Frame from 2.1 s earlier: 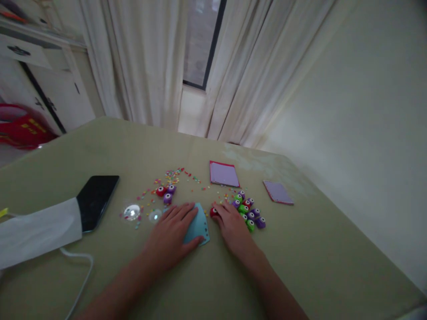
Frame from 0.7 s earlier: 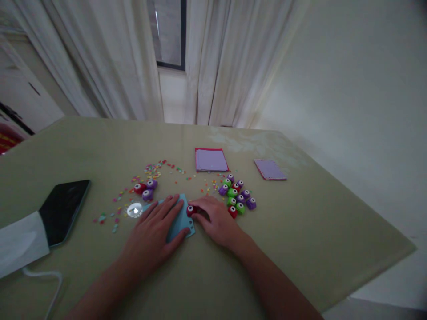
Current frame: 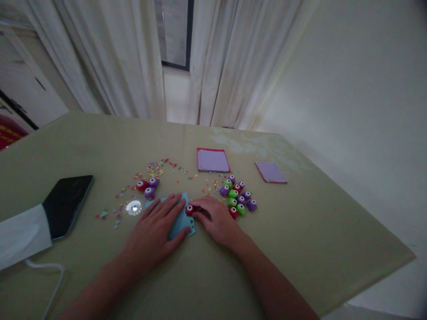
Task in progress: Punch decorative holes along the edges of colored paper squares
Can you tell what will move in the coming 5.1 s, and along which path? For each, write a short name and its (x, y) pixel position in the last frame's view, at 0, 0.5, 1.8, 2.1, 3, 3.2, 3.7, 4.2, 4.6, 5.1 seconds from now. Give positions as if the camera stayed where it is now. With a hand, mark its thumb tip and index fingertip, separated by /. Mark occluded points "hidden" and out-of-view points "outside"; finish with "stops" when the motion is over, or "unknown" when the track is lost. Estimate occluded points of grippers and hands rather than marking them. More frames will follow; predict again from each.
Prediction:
red craft punch: (190, 210) (191, 209) (191, 211) (190, 213) (232, 213) hidden hidden hidden hidden hidden
purple craft punch: (150, 193) (150, 193) (150, 193) (150, 193) (150, 193) (150, 193) (184, 187) (199, 203) (196, 204) (191, 207)
left hand: (185, 227)/(186, 201) (187, 226)/(186, 200) (187, 224)/(187, 201) (186, 224)/(187, 200) (187, 224)/(187, 200) (187, 224)/(187, 201) (190, 235)/(192, 209) (187, 225)/(185, 200) stops
right hand: (192, 213)/(185, 206) (194, 203)/(194, 201) (189, 211)/(202, 211) (186, 212)/(201, 211) (207, 199)/(206, 194) (181, 193)/(180, 188) (179, 190)/(181, 191) (198, 207)/(193, 200) (196, 210)/(193, 201) (192, 210)/(187, 202)

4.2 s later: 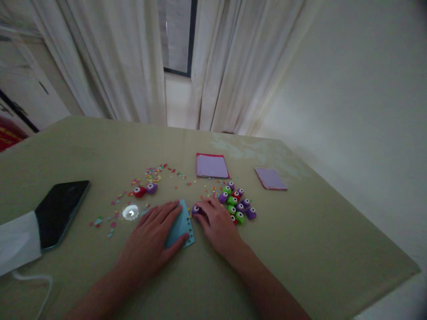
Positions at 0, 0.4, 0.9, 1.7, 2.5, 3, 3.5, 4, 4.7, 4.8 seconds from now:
purple craft punch: (197, 211) (194, 212) (188, 215) (188, 215) (189, 215) (189, 215) (214, 200) hidden hidden hidden
purple craft punch: (152, 188) (152, 188) (152, 188) (152, 188) (152, 188) (152, 188) (152, 188) (153, 189) (198, 214) (197, 214)
left hand: (184, 234)/(183, 207) (184, 235)/(183, 208) (184, 237)/(184, 208) (184, 235)/(184, 208) (186, 231)/(183, 206) (186, 231)/(184, 208) (185, 232)/(184, 208) (185, 238)/(186, 216) (186, 236)/(187, 210) (186, 237)/(186, 211)
right hand: (196, 215)/(192, 208) (194, 218)/(191, 209) (190, 218)/(185, 210) (190, 219)/(187, 209) (186, 180)/(197, 203) (182, 182)/(191, 201) (214, 205)/(213, 206) (155, 189)/(145, 185) (196, 215)/(196, 212) (195, 215)/(196, 212)

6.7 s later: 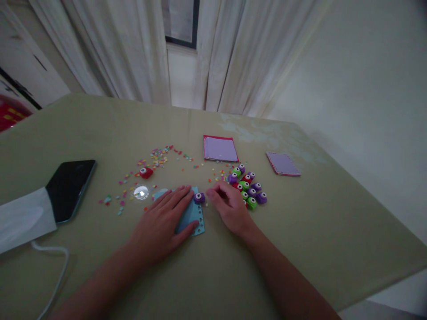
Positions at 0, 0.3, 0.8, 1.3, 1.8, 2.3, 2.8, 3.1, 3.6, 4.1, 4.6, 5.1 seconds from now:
red craft punch: (146, 172) (146, 172) (146, 172) (146, 172) (167, 173) (208, 191) (204, 194) (198, 194) (198, 194) (200, 195) (200, 195) (229, 188)
right hand: (206, 191)/(209, 201) (205, 159)/(219, 186) (193, 169)/(203, 188) (201, 184)/(196, 181) (168, 174)/(161, 181) (207, 193)/(204, 187) (202, 197)/(200, 190) (198, 196)/(196, 190) (199, 196)/(197, 192) (196, 153)/(204, 178) (189, 177)/(197, 186) (228, 197)/(220, 187)

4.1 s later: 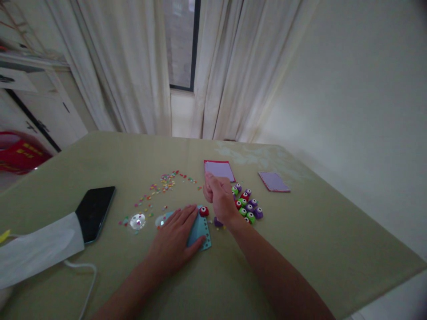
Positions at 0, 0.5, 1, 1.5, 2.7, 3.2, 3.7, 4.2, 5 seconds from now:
light blue paper square: (193, 230) (194, 229) (193, 230) (187, 227) (207, 262) (210, 270) stops
red craft punch: (204, 212) (204, 212) (229, 204) (229, 210) hidden hidden hidden hidden hidden
bunch of colorful craft punches: (246, 204) (246, 204) (246, 204) (246, 204) (242, 207) (246, 208) (245, 204) (243, 204) (208, 202)
left hand: (202, 235)/(200, 209) (201, 235)/(200, 210) (202, 237)/(203, 211) (187, 222)/(181, 204) (214, 276)/(214, 254) (265, 244)/(254, 203) (257, 221)/(248, 190) (253, 215)/(246, 191) (217, 209)/(211, 187)
right hand: (203, 175)/(209, 195) (196, 195)/(203, 203) (229, 212)/(222, 204) (227, 214)/(226, 199) (257, 192)/(255, 188) (249, 186)/(243, 183) (245, 184)/(237, 181) (241, 186)/(234, 182) (201, 182)/(198, 181)

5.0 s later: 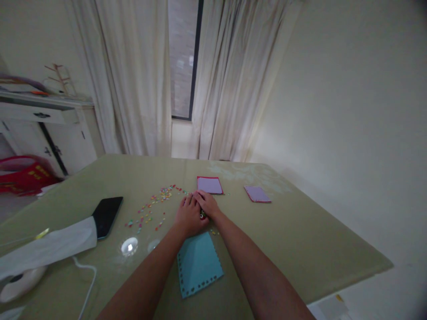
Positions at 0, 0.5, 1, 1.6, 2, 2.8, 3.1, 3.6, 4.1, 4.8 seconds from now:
light blue paper square: (198, 262) (198, 262) (198, 262) (194, 261) (198, 233) (203, 248) (202, 243) (203, 242) (203, 242) (201, 240)
bunch of colorful craft punches: (199, 211) (168, 207) (170, 206) (167, 208) stops
red craft punch: hidden hidden hidden (180, 217) (214, 211) (217, 213) (216, 214) (213, 216) (214, 214) (217, 210)
left hand: (206, 216)/(201, 198) (179, 214)/(172, 195) (181, 218)/(176, 197) (195, 263)/(199, 245) (200, 235)/(202, 223) (205, 241)/(209, 230) (205, 242)/(206, 228) (204, 241)/(208, 227) (205, 241)/(208, 227) (203, 237)/(204, 220)
right hand: (193, 193)/(191, 193) (163, 193)/(163, 192) (186, 192)/(181, 191) (176, 220)/(173, 215) (211, 210)/(209, 208) (214, 214)/(212, 211) (214, 216)/(213, 213) (213, 217)/(211, 214) (215, 212)/(212, 213) (217, 210)/(216, 209)

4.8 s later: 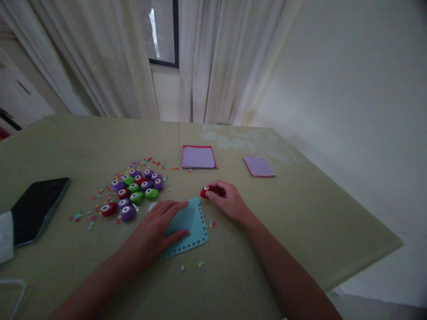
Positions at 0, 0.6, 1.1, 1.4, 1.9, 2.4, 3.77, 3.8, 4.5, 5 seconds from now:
light blue paper square: (183, 228) (183, 222) (184, 224) (184, 225) (183, 226) (186, 223) (185, 221) (185, 221) (186, 220) (189, 219)
left hand: (185, 227)/(188, 204) (185, 216)/(179, 193) (186, 218)/(181, 194) (186, 220)/(182, 195) (182, 221)/(181, 193) (185, 224)/(191, 214) (183, 222)/(190, 212) stops
right hand: (205, 192)/(204, 190) (208, 191)/(209, 185) (206, 197)/(207, 187) (204, 199)/(203, 189) (199, 202)/(198, 194) (200, 199)/(197, 195) (201, 198)/(199, 195) (201, 198)/(199, 195) (204, 192)/(203, 189) (199, 196)/(203, 193)

